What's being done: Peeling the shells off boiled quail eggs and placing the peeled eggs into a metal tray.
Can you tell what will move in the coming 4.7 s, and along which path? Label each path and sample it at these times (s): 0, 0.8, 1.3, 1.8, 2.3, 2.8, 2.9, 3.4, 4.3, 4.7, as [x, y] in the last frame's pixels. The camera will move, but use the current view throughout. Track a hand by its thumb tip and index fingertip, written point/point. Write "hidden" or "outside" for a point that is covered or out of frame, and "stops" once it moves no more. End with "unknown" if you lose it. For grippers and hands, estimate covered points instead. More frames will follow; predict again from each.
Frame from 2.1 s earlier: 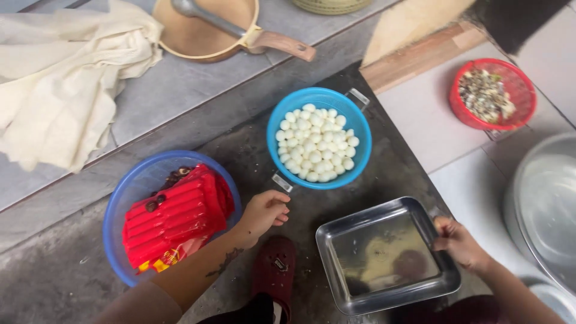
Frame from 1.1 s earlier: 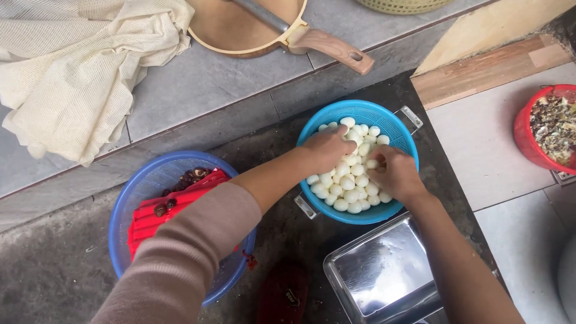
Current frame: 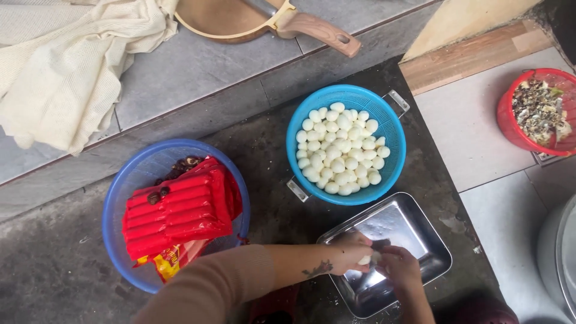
handful of peeled quail eggs: hidden hidden hidden hidden hidden hidden hidden [345, 137] [350, 126] [366, 242]
handful of peeled quail eggs: hidden hidden hidden hidden hidden hidden hidden hidden [408, 212] [392, 239]
left hand: [370, 253]/[370, 242] [326, 156]/[342, 143] [333, 160]/[337, 148] [336, 156]/[334, 144] [363, 255]/[369, 243] [346, 155]/[350, 152] [351, 159]/[350, 152] [352, 134]/[359, 125] [350, 134]/[356, 123] [370, 248]/[375, 244]
right hand: [385, 258]/[384, 248] [338, 169]/[348, 157] [342, 148]/[347, 137] [347, 135]/[355, 132] [384, 242]/[384, 233] [363, 174]/[361, 159] [360, 173]/[360, 158] [361, 159]/[365, 149] [412, 208]/[406, 191] [386, 245]/[392, 232]

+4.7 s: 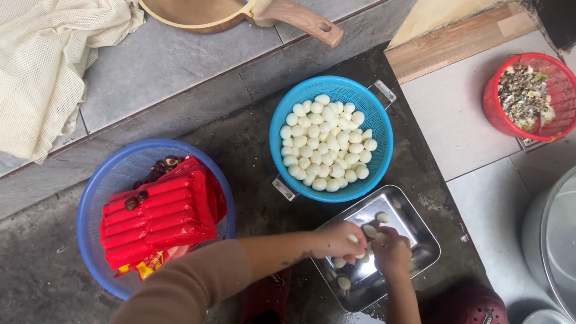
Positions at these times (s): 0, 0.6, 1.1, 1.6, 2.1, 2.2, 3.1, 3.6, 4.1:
handful of peeled quail eggs: hidden hidden hidden [326, 163] [320, 150] [316, 145] hidden hidden hidden
handful of peeled quail eggs: hidden hidden hidden hidden hidden hidden hidden [321, 94] [325, 112]
left hand: [359, 251]/[365, 246] [310, 166]/[313, 152] [303, 166]/[307, 163] [322, 171]/[325, 160] [330, 141]/[329, 140] [324, 131]/[333, 132] [326, 117]/[330, 120] [320, 93]/[328, 87] [309, 132]/[314, 127]
right hand: [375, 244]/[381, 230] [358, 175]/[365, 165] [332, 169]/[338, 162] [328, 156]/[337, 149] [358, 141]/[346, 138] [376, 140]/[354, 132] [340, 142]/[337, 130] [338, 132]/[337, 123] [353, 121]/[353, 116]

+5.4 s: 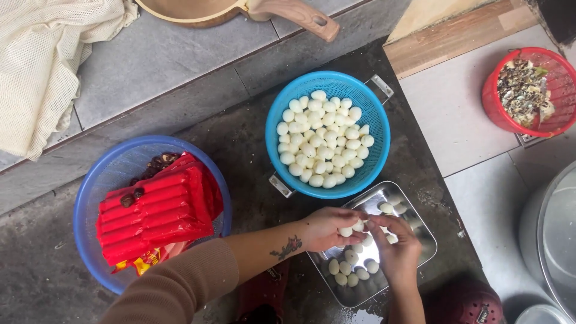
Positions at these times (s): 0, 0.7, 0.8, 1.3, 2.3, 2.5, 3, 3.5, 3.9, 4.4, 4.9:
handful of peeled quail eggs: hidden hidden hidden hidden [338, 129] [377, 186] hidden hidden hidden hidden hidden
handful of peeled quail eggs: hidden hidden hidden hidden hidden hidden hidden hidden hidden [301, 112] [322, 169]
left hand: [354, 219]/[364, 218] [372, 251]/[390, 235] [362, 217]/[379, 207] [311, 146]/[318, 129] [317, 140]/[316, 131] [336, 163]/[343, 161] [328, 186]/[347, 178] [317, 134]/[320, 131] [295, 164]/[304, 154] [296, 108]/[314, 107] [298, 141]/[296, 144]
right hand: [371, 227]/[374, 219] [476, 209]/[504, 172] [460, 193]/[475, 160] [326, 162]/[330, 147] [332, 137]/[343, 130] [385, 187]/[379, 167] [369, 202]/[373, 189] [327, 165]/[322, 149] [326, 163]/[319, 152] [325, 169]/[318, 150] [316, 168]/[315, 158]

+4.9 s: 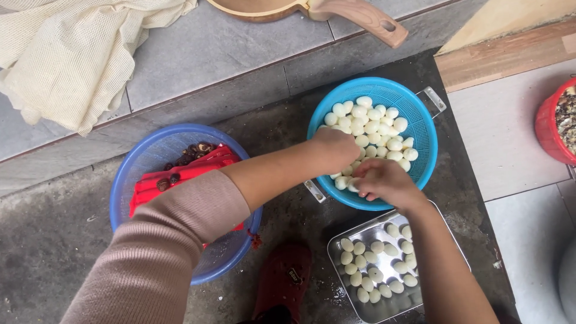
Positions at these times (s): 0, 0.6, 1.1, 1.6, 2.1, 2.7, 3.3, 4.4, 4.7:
handful of peeled quail eggs: [369, 191] [381, 252] hidden hidden hidden hidden hidden hidden hidden
handful of peeled quail eggs: hidden hidden hidden [455, 151] [441, 149] [425, 147] [424, 187] hidden hidden
handful of peeled quail eggs: hidden hidden hidden [398, 156] [389, 153] [381, 185] [372, 227] hidden hidden
left hand: [339, 154]/[337, 158] [382, 265]/[387, 257] [390, 170]/[405, 159] [391, 165]/[400, 153] [392, 161]/[390, 152] [377, 173]/[380, 160] [387, 206]/[401, 216] [378, 183]/[385, 179] [378, 192]/[388, 177]
right hand: [358, 187]/[356, 175] [394, 269]/[396, 259] [422, 163]/[415, 151] [458, 153]/[452, 134] [399, 147]/[398, 134] [420, 137]/[418, 132] [439, 180]/[417, 162] [405, 166]/[405, 158] [412, 168]/[411, 154]

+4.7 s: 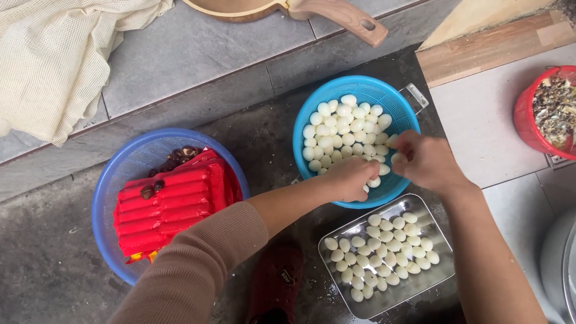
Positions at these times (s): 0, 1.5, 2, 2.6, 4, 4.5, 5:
handful of peeled quail eggs: [373, 181] [324, 208] [360, 266] hidden hidden hidden hidden
handful of peeled quail eggs: [398, 159] [358, 158] [350, 150] hidden hidden hidden hidden
handful of peeled quail eggs: hidden hidden hidden hidden hidden [351, 131] [405, 222]
left hand: [363, 191]/[372, 176] [334, 195]/[348, 197] [361, 271]/[368, 267] [347, 200]/[362, 193] [319, 149]/[321, 154] [313, 173]/[315, 171] [356, 248]/[373, 249]
right hand: [394, 166]/[393, 152] [334, 161]/[339, 153] [344, 160]/[351, 145] [395, 227]/[400, 217] [332, 176]/[333, 165] [338, 131]/[349, 127] [411, 220]/[402, 197]

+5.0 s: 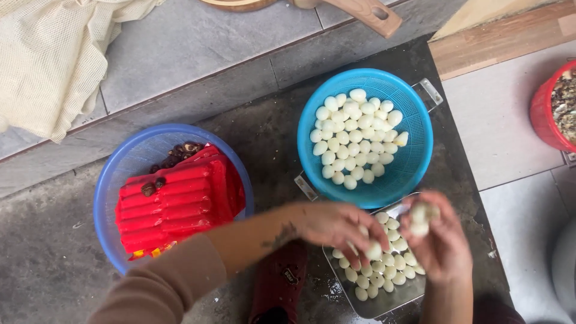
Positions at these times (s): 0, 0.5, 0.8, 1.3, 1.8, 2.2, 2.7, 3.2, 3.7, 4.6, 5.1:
handful of peeled quail eggs: hidden hidden hidden hidden [350, 179] [343, 177] [368, 164] [390, 254] hidden hidden hidden
left hand: [369, 244]/[386, 245] [359, 188]/[367, 185] [349, 163]/[345, 168] [344, 174]/[344, 163] [337, 182]/[336, 175] [343, 181]/[344, 163] [358, 179]/[377, 159] [374, 276]/[401, 261] [344, 156]/[343, 152] [342, 178]/[348, 151] [342, 184]/[343, 154]
right hand: [428, 217]/[418, 192] [392, 195]/[391, 180] [372, 175]/[369, 169] [354, 189]/[356, 166] [343, 169]/[350, 152] [343, 164]/[345, 152] [358, 176]/[365, 152] [384, 261]/[385, 245] [355, 179]/[350, 169] [384, 180]/[377, 160] [358, 187]/[356, 165]

